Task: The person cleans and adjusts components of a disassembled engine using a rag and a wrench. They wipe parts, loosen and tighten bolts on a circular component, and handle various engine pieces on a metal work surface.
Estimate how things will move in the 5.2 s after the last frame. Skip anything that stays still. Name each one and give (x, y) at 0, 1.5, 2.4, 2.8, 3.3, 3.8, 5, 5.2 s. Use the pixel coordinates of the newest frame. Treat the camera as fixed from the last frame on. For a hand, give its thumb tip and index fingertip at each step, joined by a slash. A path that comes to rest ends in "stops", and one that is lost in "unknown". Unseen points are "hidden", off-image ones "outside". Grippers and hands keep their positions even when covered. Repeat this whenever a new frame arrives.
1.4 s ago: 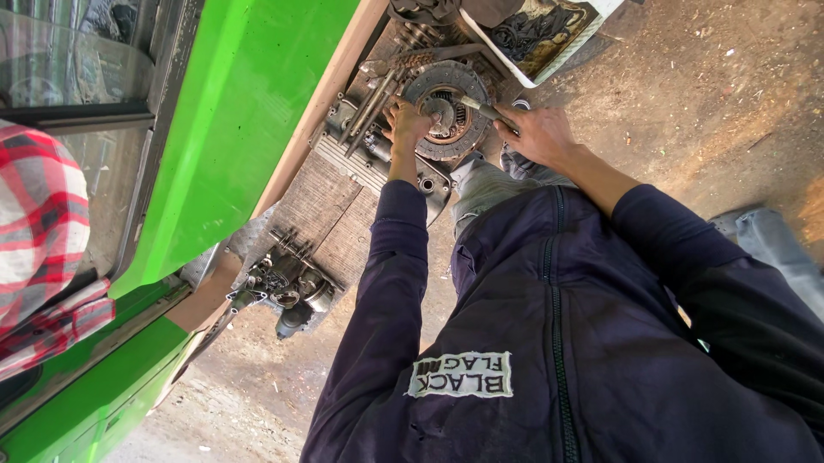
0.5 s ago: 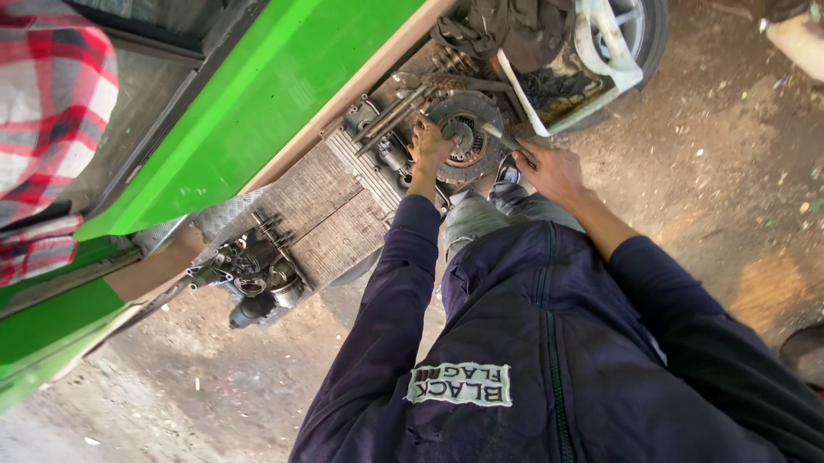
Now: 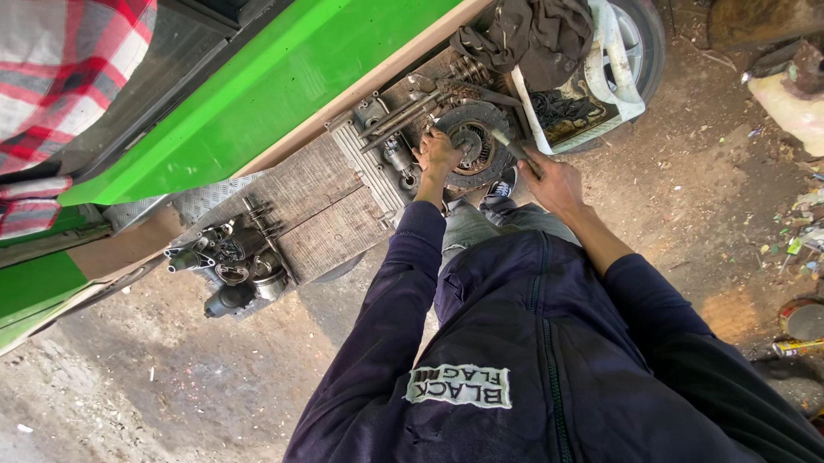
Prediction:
dark grey-brown rag: (538, 36) (538, 36) (538, 36) (563, 5) (531, 51) (531, 61) stops
left hand: (471, 146)/(430, 123) (476, 148)/(433, 124) (485, 153)/(440, 133) (485, 154)/(438, 137) (468, 166)/(432, 136) (473, 159)/(433, 138) stops
right hand: (520, 163)/(527, 145) (528, 158)/(530, 140) (535, 58)/(546, 41) (537, 24)/(548, 13) (500, 164)/(495, 154) (485, 162)/(482, 135) (481, 166)/(481, 137) (494, 178)/(495, 150)

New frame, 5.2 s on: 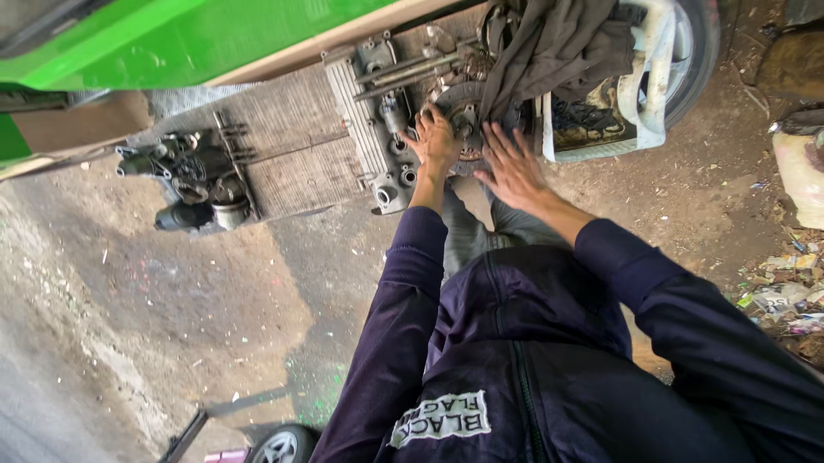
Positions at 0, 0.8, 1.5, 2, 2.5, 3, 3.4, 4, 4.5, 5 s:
dark grey-brown rag: (554, 51) (542, 67) (554, 60) (570, 61) (543, 69) (539, 76) (552, 76) (541, 78) (541, 85) (544, 87)
left hand: (461, 138)/(425, 100) (467, 135)/(428, 94) (461, 153)/(462, 90) (477, 147)/(442, 96) (473, 131)/(437, 100) (470, 136)/(443, 99) (468, 133)/(441, 136) (478, 131)/(449, 143) (469, 143)/(450, 134) (475, 136)/(441, 122)
right hand: (475, 169)/(486, 137) (457, 152)/(484, 123) (561, 125)/(556, 116) (630, 116)/(618, 103) (482, 151)/(487, 122) (491, 158)/(478, 130) (565, 139)/(556, 131) (490, 141)/(496, 117) (476, 141)/(486, 109) (471, 147)/(491, 116)

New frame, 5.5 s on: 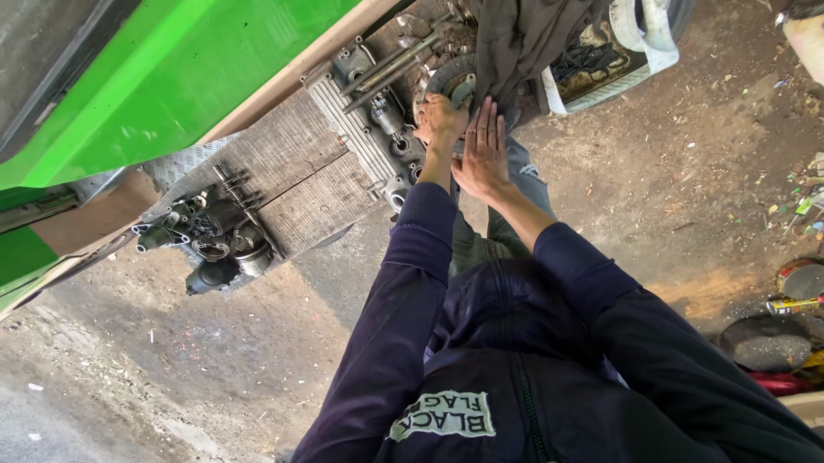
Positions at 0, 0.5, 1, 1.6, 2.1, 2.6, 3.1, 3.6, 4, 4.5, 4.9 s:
dark grey-brown rag: (525, 41) (528, 32) (527, 36) (536, 25) (534, 12) (535, 11) (538, 6) (534, 21) (535, 14) outside outside
left hand: (472, 102)/(427, 95) (471, 105)/(426, 90) (470, 103)/(418, 93) (472, 96)/(423, 92) (463, 111)/(424, 95) (467, 104)/(426, 91) (423, 137)/(408, 134) (430, 139)/(412, 131) (469, 131)/(430, 107) (474, 132)/(432, 90) (478, 128)/(435, 86)
right hand: (447, 155)/(478, 106) (481, 122)/(480, 74) (457, 156)/(480, 105) (460, 157)/(472, 109) (474, 113)/(469, 93) (469, 113)/(472, 84) (470, 76)/(479, 64) (475, 100)/(467, 80) (519, 84)/(515, 83) (596, 63)/(584, 60) (569, 47)/(551, 44)

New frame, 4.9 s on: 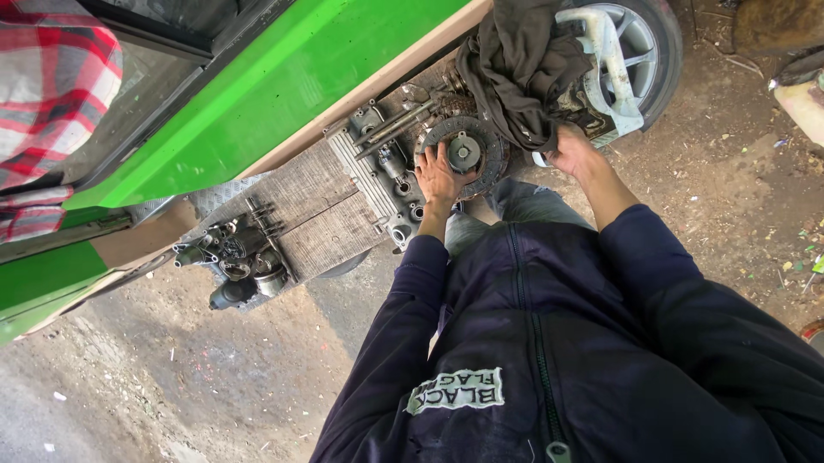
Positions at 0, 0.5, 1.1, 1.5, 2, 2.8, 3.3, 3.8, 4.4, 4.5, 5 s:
dark grey-brown rag: (521, 75) (520, 53) (530, 44) (528, 40) (522, 35) (531, 29) (521, 36) (519, 37) (508, 59) (508, 59) (506, 65)
round silver metal cap: (463, 152) (482, 107) (495, 97) (498, 95) (503, 91) (501, 67) (501, 84) (506, 46) (519, 75) (522, 77) (517, 67)
left hand: (475, 179)/(440, 143) (499, 139)/(455, 102) (504, 130)/(467, 83) (512, 124)/(457, 83) (513, 114)/(468, 67) (518, 93)/(474, 48) (524, 108)/(478, 61) (494, 101)/(497, 85) (483, 97)/(489, 91) stops
right hand: (548, 117)/(535, 115) (508, 108)/(499, 103) (518, 72)/(499, 74) (522, 68)/(503, 71) (522, 63)/(510, 59) (526, 59)/(512, 46) (517, 54)/(502, 55) (531, 37)/(520, 40) (538, 65)/(521, 65) (541, 66)/(521, 66) (535, 67)/(513, 67)

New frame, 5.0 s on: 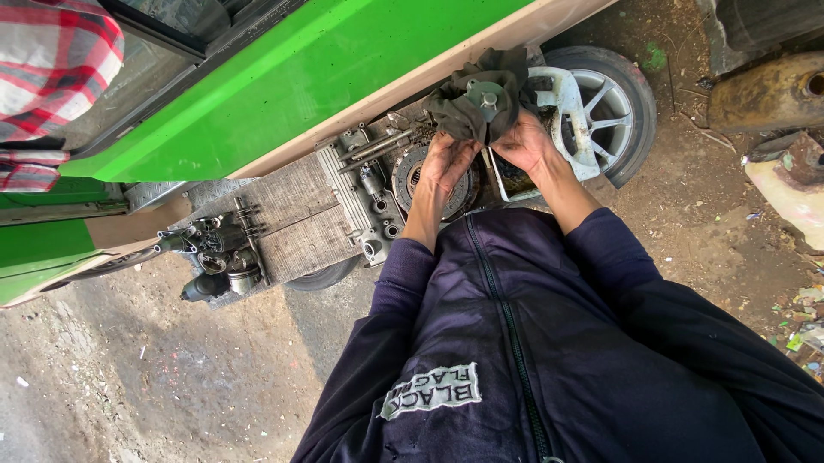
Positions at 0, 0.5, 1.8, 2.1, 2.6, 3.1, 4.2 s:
round silver metal cap: (485, 99) (481, 92) (479, 94) (482, 97) (486, 119) (475, 113) (473, 118)
left hand: (458, 127)/(464, 114) (457, 125)/(456, 115) (457, 132)/(459, 122) (459, 133)/(460, 137) (456, 146)/(457, 143) (455, 150)/(459, 140) (446, 147)/(450, 144)
right hand: (504, 101)/(485, 100) (490, 112)/(488, 110) (494, 121)/(488, 116) (492, 129)/(485, 119) (503, 122)/(494, 113) (488, 127)/(482, 112) (470, 135)/(493, 98)

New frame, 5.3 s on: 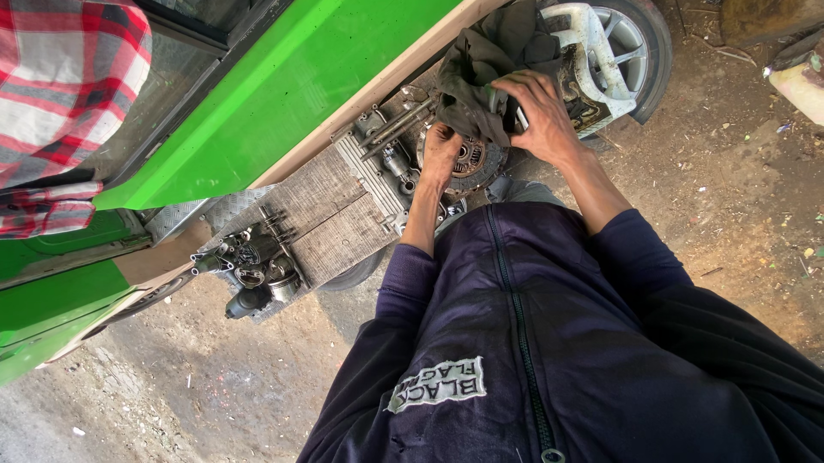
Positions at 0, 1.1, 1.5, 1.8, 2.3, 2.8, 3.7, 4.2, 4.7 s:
round silver metal cap: (512, 113) (516, 123) (505, 95) (509, 100) (527, 103) (545, 106) (483, 97) (468, 89) (468, 94)
left hand: (466, 134)/(470, 123) (467, 136)/(472, 133) (470, 136)/(475, 128) (476, 136)/(480, 137) (477, 131)/(481, 131) (465, 126)/(469, 127) (459, 123)/(466, 112) stops
right hand: (504, 138)/(499, 83) (507, 155)/(505, 93) (505, 149)/(515, 76) (505, 143)/(515, 78) (505, 166)/(512, 107) (522, 141)/(562, 87) (538, 104)/(504, 128) (497, 123)/(502, 105) (488, 126)/(486, 100)

